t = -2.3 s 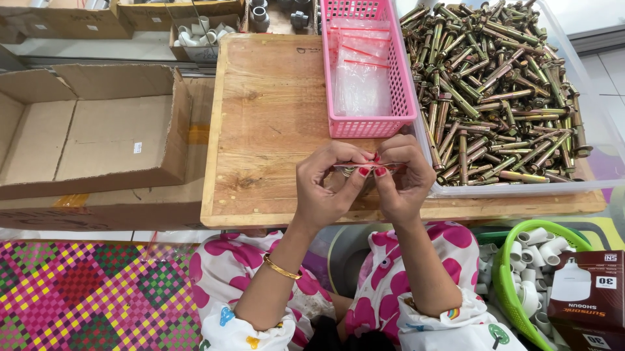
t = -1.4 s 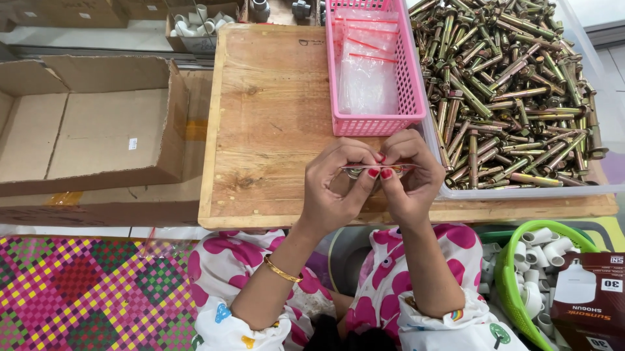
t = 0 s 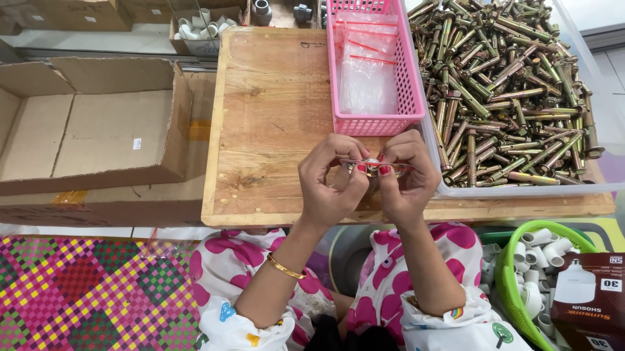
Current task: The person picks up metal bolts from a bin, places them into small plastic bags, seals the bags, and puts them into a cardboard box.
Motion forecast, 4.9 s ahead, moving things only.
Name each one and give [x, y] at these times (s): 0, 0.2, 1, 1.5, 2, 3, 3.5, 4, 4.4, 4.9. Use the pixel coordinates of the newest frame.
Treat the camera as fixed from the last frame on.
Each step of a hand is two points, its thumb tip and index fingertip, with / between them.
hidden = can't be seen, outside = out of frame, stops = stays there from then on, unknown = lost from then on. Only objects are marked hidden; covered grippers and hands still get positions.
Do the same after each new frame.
zip bag filled with bolts: [372, 176] [372, 175] [375, 177] [381, 179] [377, 178] [386, 175] [392, 173] [398, 176] [386, 187] [383, 178]
left hand: [366, 161]/[360, 163] [367, 158]/[363, 160] [364, 164]/[360, 167] [365, 165]/[365, 168] [365, 168]/[368, 162] [378, 162]/[387, 163] [390, 164]/[394, 154] [392, 159]/[398, 151] [388, 162]/[391, 157] [378, 162]/[376, 154]
right hand: [380, 162]/[382, 165] [382, 160]/[382, 163] [379, 162]/[381, 165] [392, 175]/[393, 165] [406, 165]/[409, 165] [400, 161]/[401, 166] stops

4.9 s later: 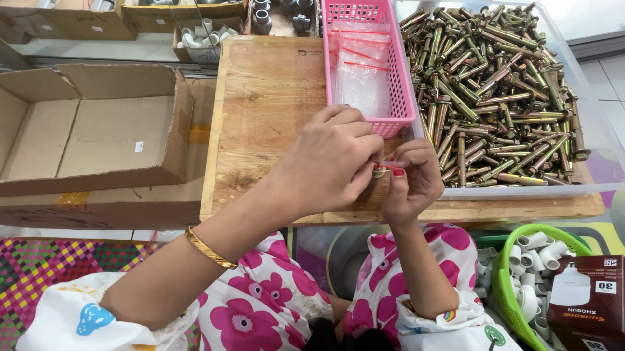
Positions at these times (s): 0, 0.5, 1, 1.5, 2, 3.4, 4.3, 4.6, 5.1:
shallow open cardboard box: [88, 131] [88, 131] [88, 131] [88, 131] [88, 131] [88, 131] [88, 131] [88, 131] [101, 126]
left hand: [370, 164]/[369, 156] [373, 167]/[376, 153] [357, 163]/[359, 154] [360, 159]/[360, 159] [370, 168]/[363, 163] [383, 168]/[384, 169] [332, 149]/[336, 125] [170, 144]/[133, 120] [198, 151]/[194, 137]
right hand: [396, 164]/[395, 167] [386, 162]/[386, 159] [397, 160]/[394, 164] [399, 160]/[395, 164] [400, 160]/[396, 164] [400, 159]/[396, 165] [404, 164]/[401, 171] [400, 168]/[402, 166] [403, 164]/[399, 171]

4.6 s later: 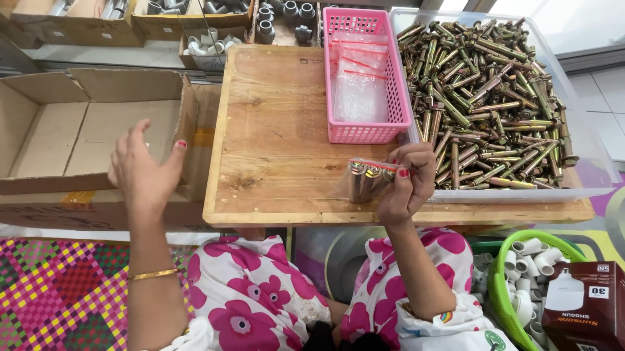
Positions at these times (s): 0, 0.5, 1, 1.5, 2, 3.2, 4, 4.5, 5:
zip bag filled with bolts: [367, 181] [366, 183] [363, 185] [317, 154] [170, 111] [208, 121] stops
shallow open cardboard box: [92, 133] [116, 128] [134, 130] stops
left hand: [181, 147]/[147, 123] [207, 154]/[202, 141] [253, 151]/[245, 124] [313, 184]/[300, 159] [149, 128]/[155, 119] [183, 130]/[181, 109] [228, 80]/[224, 48] [354, 105]/[360, 90] [352, 104]/[357, 88]
right hand: [400, 171]/[402, 169] [403, 166]/[400, 174] [403, 160]/[396, 163] [345, 118]/[337, 125] [186, 77]/[188, 80] [199, 94]/[206, 98] [223, 56]/[230, 45] [368, 112]/[359, 104] [363, 119]/[350, 98]

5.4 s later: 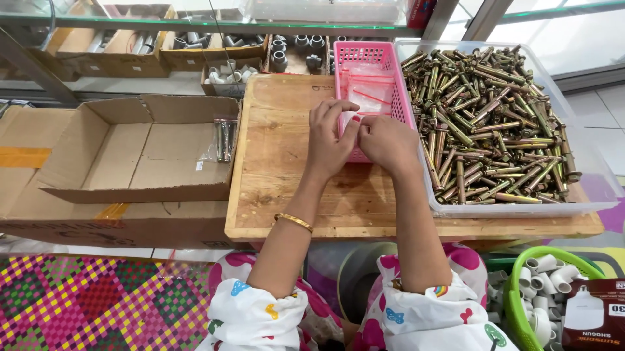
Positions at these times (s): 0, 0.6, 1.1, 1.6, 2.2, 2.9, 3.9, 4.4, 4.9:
clear zip bag with red strip: [352, 126] [374, 105] [396, 142] [455, 170] [470, 170] [480, 164] [480, 192] [492, 137] [421, 97]
left hand: [358, 122]/[359, 113] [378, 121]/[360, 82] [399, 139]/[388, 137] [469, 160]/[463, 153] [494, 149]/[481, 153] [490, 146]/[478, 148] [463, 131]/[499, 162] [505, 158]/[515, 131] [409, 53]/[424, 18]
right hand: [365, 129]/[359, 132] [381, 115]/[397, 101] [393, 161]/[416, 141] [497, 159]/[508, 152] [516, 153]/[524, 156] [537, 152]/[518, 155] [578, 222]/[512, 196] [506, 166]/[503, 159] [462, 148]/[461, 115]

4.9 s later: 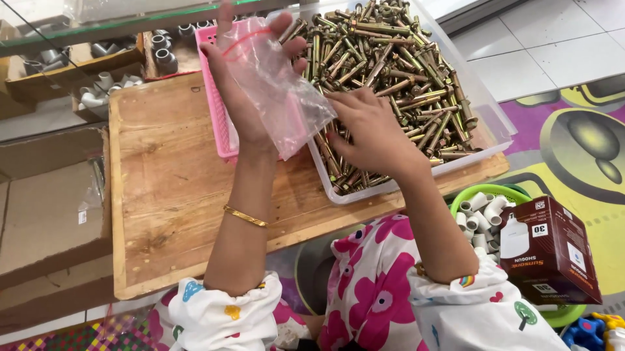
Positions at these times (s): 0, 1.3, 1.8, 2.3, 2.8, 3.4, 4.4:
clear zip bag with red strip: [276, 88] [308, 167] [314, 162] [300, 150] [280, 141] [287, 146] [306, 170]
brass-coloured metal bolt: hidden [381, 112] [341, 144] [310, 162] [291, 146] [298, 151] [303, 177]
brass-coloured metal bolt: hidden hidden hidden hidden hidden [361, 115] [380, 133]
left hand: [207, 51]/outside [340, 127]/[372, 121] [344, 124]/[368, 94] [327, 102]/[344, 69] [290, 85]/[310, 51] [304, 93]/[318, 51] [342, 144]/[355, 90]
right hand: [334, 134]/[325, 97] [410, 87]/[419, 76] [366, 112]/[381, 110] [370, 101]/[357, 105] [341, 179]/[351, 169] [360, 111]/[363, 102] [408, 103]/[396, 115]

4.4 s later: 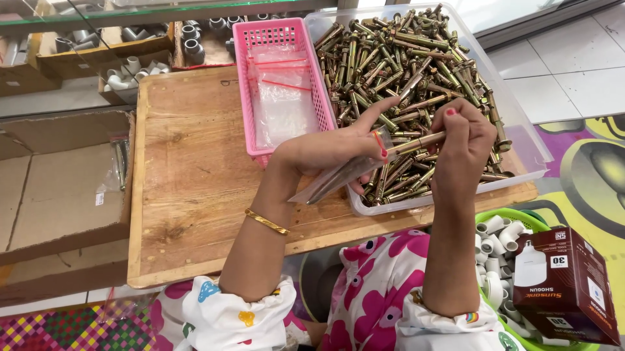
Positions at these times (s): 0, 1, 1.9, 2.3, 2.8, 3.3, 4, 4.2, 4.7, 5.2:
clear zip bag with red strip: [339, 173] [330, 172] [332, 169] [302, 113] [302, 112] [331, 166] [335, 175] [335, 173] [331, 168] [326, 172]
brass-coloured metal bolt: [335, 179] [329, 181] [332, 176] [308, 122] [307, 122] [330, 169] [327, 174] [326, 175] [324, 178] [320, 179]
brass-coloured metal bolt: [417, 143] [354, 157] [340, 172] [318, 118] [318, 118] [337, 167] [335, 170] [334, 171] [332, 174] [328, 176]
brass-coloured metal bolt: hidden hidden hidden hidden [357, 148] [438, 89] [396, 141] [396, 133] [346, 156] [342, 160]
left hand: [382, 151]/[396, 98] [368, 146]/[391, 95] [360, 147]/[386, 78] [285, 84]/outside [286, 88]/outside [368, 145]/[380, 70] [363, 168]/[395, 87] [363, 165]/[392, 84] [345, 156]/[380, 74] [349, 158]/[390, 91]
right hand: [451, 116]/[436, 128] [382, 138]/[396, 124] [377, 154]/[366, 140] [365, 146]/[358, 112] [360, 169]/[364, 162] [429, 108]/[433, 86] [407, 150]/[394, 126] [396, 145]/[426, 106] [357, 171]/[346, 132] [354, 160]/[371, 161]

